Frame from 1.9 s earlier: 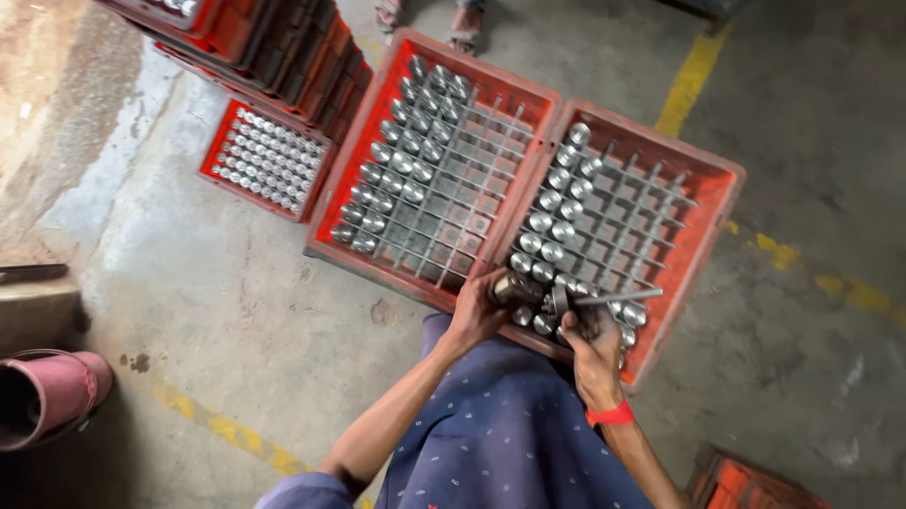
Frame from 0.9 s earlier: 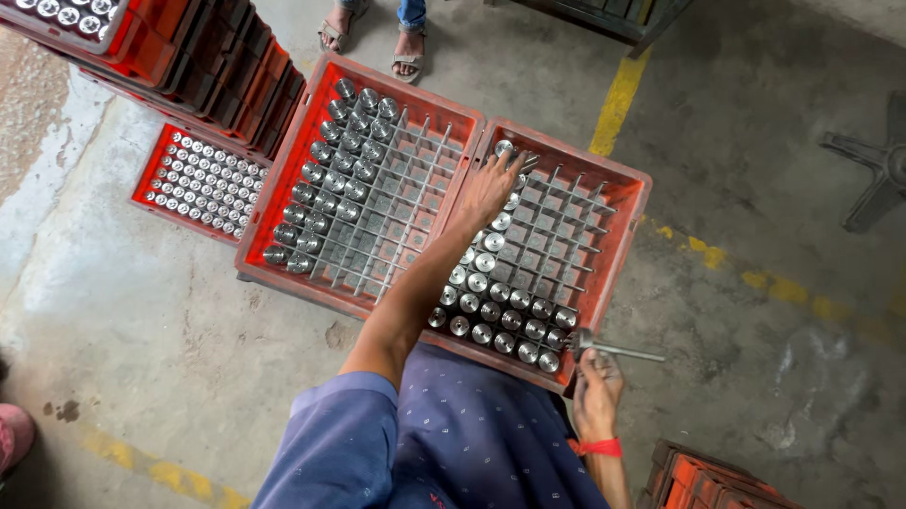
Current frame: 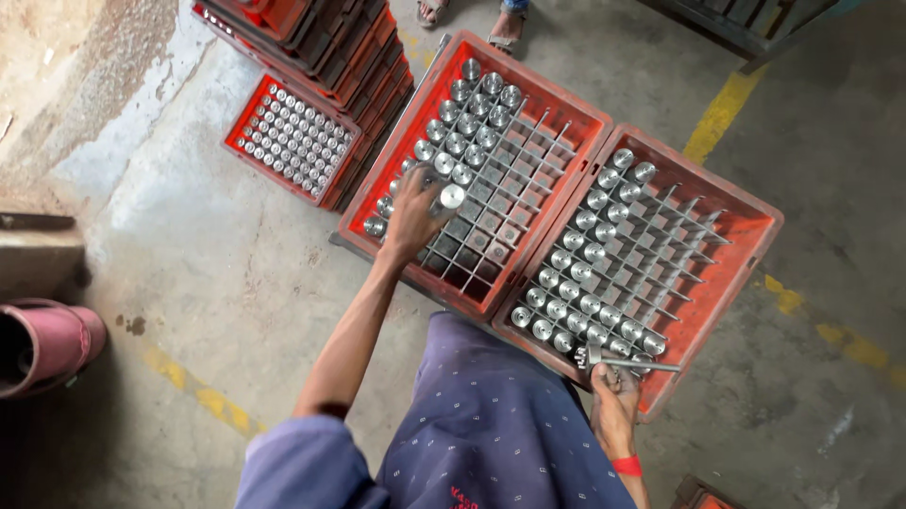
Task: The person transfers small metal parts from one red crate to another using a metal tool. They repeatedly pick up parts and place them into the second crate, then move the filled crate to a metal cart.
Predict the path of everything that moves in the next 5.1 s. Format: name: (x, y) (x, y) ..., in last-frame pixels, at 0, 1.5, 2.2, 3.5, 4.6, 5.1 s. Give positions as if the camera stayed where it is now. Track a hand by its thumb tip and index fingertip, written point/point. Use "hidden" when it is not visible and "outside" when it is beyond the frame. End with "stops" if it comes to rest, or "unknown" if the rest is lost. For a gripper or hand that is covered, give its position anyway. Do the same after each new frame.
metal pronged tool with rod handle: (617, 362) (690, 367) (623, 345) (643, 372) (653, 377) (623, 360)
shiny metal cylinder: (450, 198) (594, 292) (601, 287) stops
shiny metal cylinder: (409, 220) (409, 220) (397, 234) (595, 363) (624, 301) (624, 301)
left hand: (460, 210)/(448, 184) (574, 306)/(608, 282) (410, 229)/(403, 208) (590, 376)/(600, 350) (405, 248)/(390, 232) (400, 257)/(387, 230)
right hand: (598, 364)/(602, 352) (662, 366)/(673, 363) (601, 347)/(608, 342) (616, 380)/(628, 361) (629, 371)/(637, 364) (599, 365)/(608, 352)

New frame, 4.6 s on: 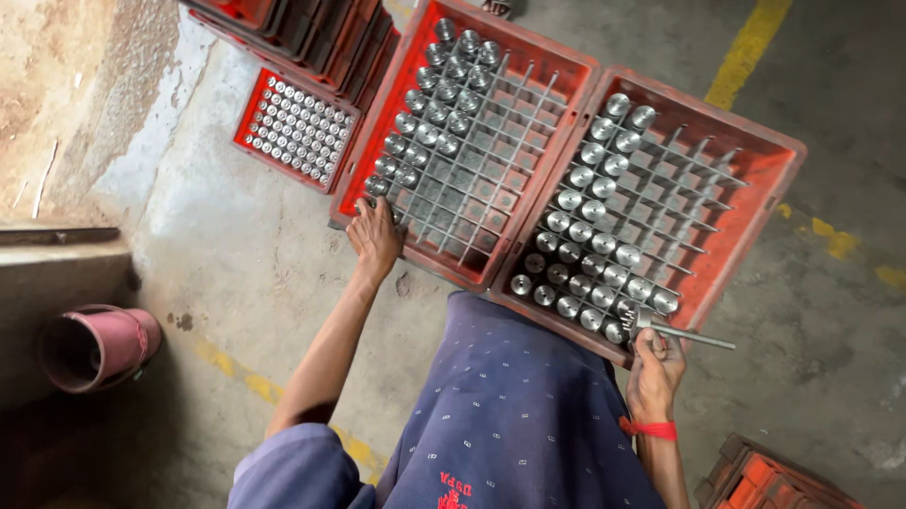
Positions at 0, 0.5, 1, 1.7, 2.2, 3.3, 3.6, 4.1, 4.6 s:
metal pronged tool with rod handle: (668, 331) (635, 316) (638, 314) (735, 344) (687, 335) (634, 325) (702, 331) (708, 346) (658, 322)
shiny metal cylinder: (391, 219) (369, 215) (589, 310) (649, 269) (656, 266) stops
shiny metal cylinder: (377, 185) (377, 185) (377, 185) (377, 185) (376, 186) (585, 327) (615, 316) (683, 279) (681, 278)
left hand: (404, 222)/(387, 208) (388, 231)/(373, 205) (582, 318)/(581, 300) (615, 285)/(654, 267) (395, 198)/(382, 169) (587, 346)/(595, 315) (618, 339)/(619, 300) (621, 297)/(662, 283) (372, 210)/(356, 197)
right hand: (643, 327)/(651, 319) (610, 323)/(620, 309) (611, 320)/(618, 304) (701, 344)/(720, 332) (658, 330)/(669, 321) (610, 341)/(616, 317) (670, 336)/(680, 322) (680, 343)/(689, 335) (631, 326)/(643, 312)

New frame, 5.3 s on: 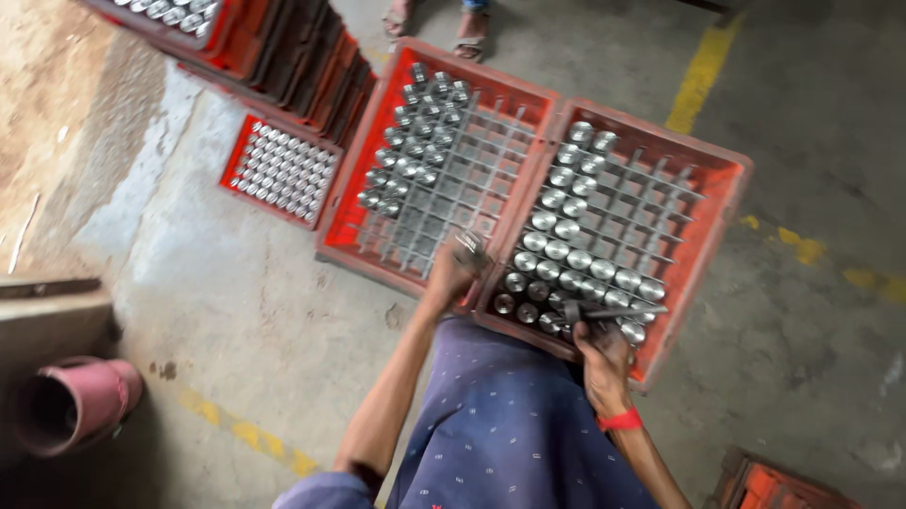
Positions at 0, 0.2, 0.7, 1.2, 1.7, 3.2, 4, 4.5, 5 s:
metal pronged tool with rod handle: (600, 312) (626, 315) (676, 345) (655, 328) (671, 314) (613, 297) (688, 324) (661, 340) (624, 326)
shiny metal cylinder: (469, 252) (550, 317) (593, 319) (597, 331) (573, 295) (589, 235) stops
shiny metal cylinder: (388, 206) (388, 206) (388, 206) (388, 206) (388, 206) (541, 298) (608, 248) stops
left hand: (487, 262)/(483, 260) (554, 341)/(546, 303) (602, 353)/(590, 314) (590, 352)/(587, 328) (579, 316)/(573, 286) (545, 312)/(546, 288) (582, 262)/(626, 238) (401, 205)/(392, 185) (380, 212)/(361, 194)
right hand: (577, 333)/(586, 313) (599, 333)/(608, 315) (645, 356)/(655, 334) (626, 339)/(633, 318) (645, 324)/(652, 307) (583, 314)/(589, 299) (659, 329)/(669, 319) (635, 341)/(646, 334) (601, 334)/(606, 319)

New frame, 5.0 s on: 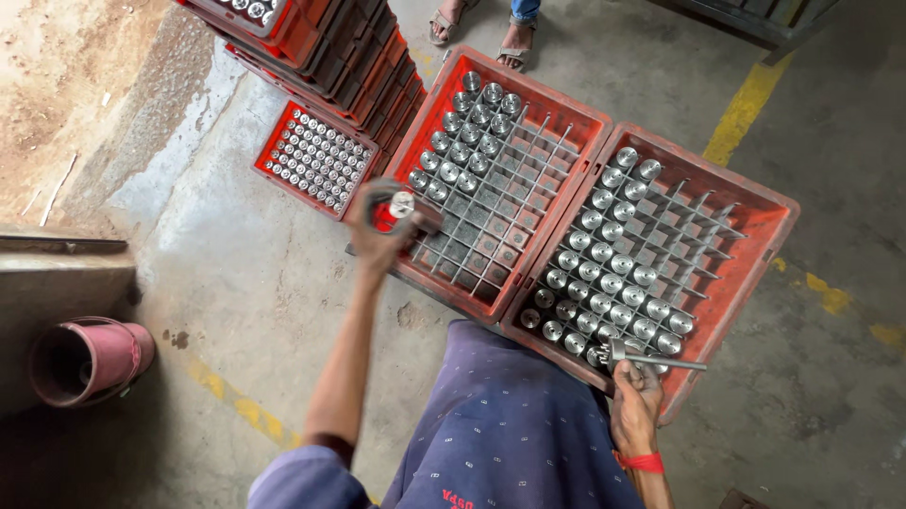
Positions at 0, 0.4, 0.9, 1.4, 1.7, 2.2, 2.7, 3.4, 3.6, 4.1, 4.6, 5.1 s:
metal pronged tool with rod handle: (644, 358) (636, 330) (695, 357) (708, 382) (689, 379) (650, 361) (634, 343) (733, 384) (713, 387) (667, 357) (637, 323) (652, 362)
shiny metal cylinder: (406, 208) (580, 330) (614, 337) (674, 291) stops
shiny metal cylinder: (437, 189) (437, 189) (437, 189) (437, 189) (437, 189) (437, 198) (589, 347) (700, 302) stops
shiny metal cylinder: (419, 180) (419, 180) (419, 180) (419, 180) (419, 180) (419, 180) (419, 180) (419, 180) (419, 180) (418, 176) (541, 285) (615, 376)
left hand: (418, 216)/(400, 196) (573, 346)/(574, 314) (611, 355)/(611, 328) (604, 288)/(631, 276) (451, 203)/(442, 179) (423, 207)/(435, 189) (587, 363)/(590, 337) (659, 308)/(704, 296) (620, 293)/(635, 284) (435, 183)/(417, 159) (542, 299)/(546, 285) (614, 398)/(615, 367)
right hand: (620, 364)/(627, 349) (610, 345)/(619, 328) (668, 365)/(679, 348) (677, 376)/(690, 368) (663, 375)/(670, 366) (621, 364)/(632, 348) (611, 357)/(620, 337) (701, 384)/(717, 371) (687, 378)/(694, 373) (642, 356)/(651, 347) (609, 340)/(620, 320) (632, 380)/(637, 357)

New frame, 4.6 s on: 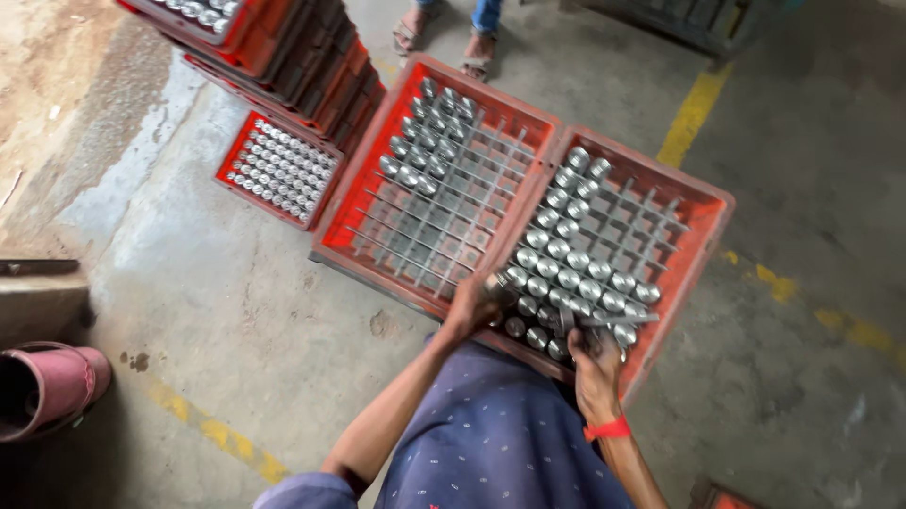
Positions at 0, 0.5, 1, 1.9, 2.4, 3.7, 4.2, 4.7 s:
metal pronged tool with rod handle: (595, 320) (610, 356) (691, 366) (620, 363) (597, 317) (654, 355) (638, 354) (610, 323)
shiny metal cylinder: (500, 286) (576, 372) (580, 239) (590, 237) stops
shiny metal cylinder: (426, 185) (426, 185) (426, 185) (424, 195) (528, 313) (611, 248) stops
shiny metal cylinder: (408, 175) (408, 175) (408, 175) (408, 175) (408, 175) (408, 175) (400, 195) (557, 330)
left hand: (504, 300)/(507, 286) (575, 394)/(576, 363) (568, 254)/(585, 226) (432, 213)/(422, 186) (529, 337)/(528, 316) (467, 217)/(477, 200) (414, 205)/(392, 185) (557, 349)/(561, 323)
right hand: (570, 337)/(579, 317) (591, 374)/(596, 352) (665, 373)/(674, 361) (596, 372)/(605, 356) (569, 332)/(577, 310) (625, 360)/(634, 347) (613, 358)/(620, 341) (585, 341)/(591, 319)

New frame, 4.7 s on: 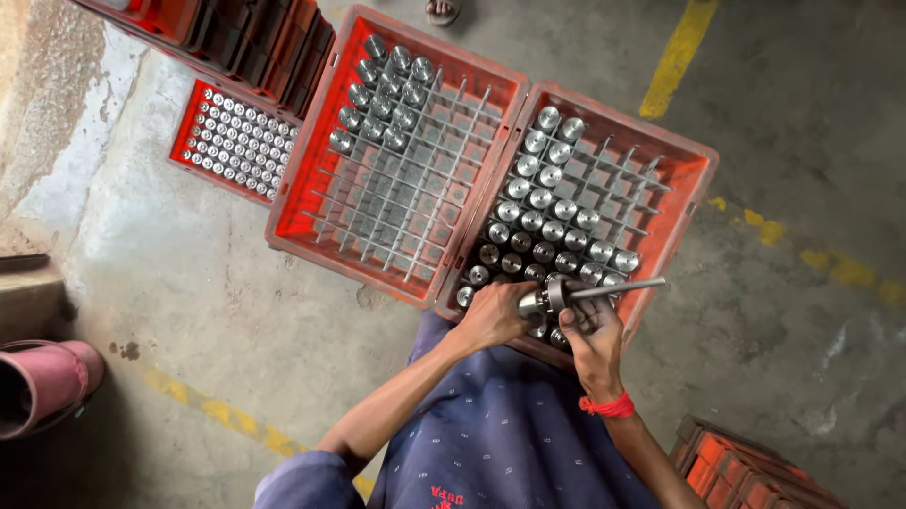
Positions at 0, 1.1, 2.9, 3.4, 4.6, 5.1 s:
metal pronged tool with rod handle: (586, 293) (631, 307) (585, 281) (585, 306) (635, 311) (593, 284)
shiny metal cylinder: (532, 303) (588, 312) (605, 227) stops
shiny metal cylinder: (341, 141) (341, 141) (479, 245) (541, 315) (638, 237) (638, 237)
shiny metal cylinder: (395, 139) (395, 139) (395, 139) (395, 139) (396, 140) (499, 257)
left hand: (534, 322)/(538, 294) (588, 347)/(589, 324) (489, 253)/(487, 231) (547, 339)/(556, 298) (413, 150)/(392, 122) (512, 269)/(511, 254)
right hand: (561, 313)/(568, 289) (614, 329)/(616, 301) (560, 303)/(570, 279) (565, 327)/(573, 303) (609, 320)/(616, 309) (568, 301)/(577, 284)

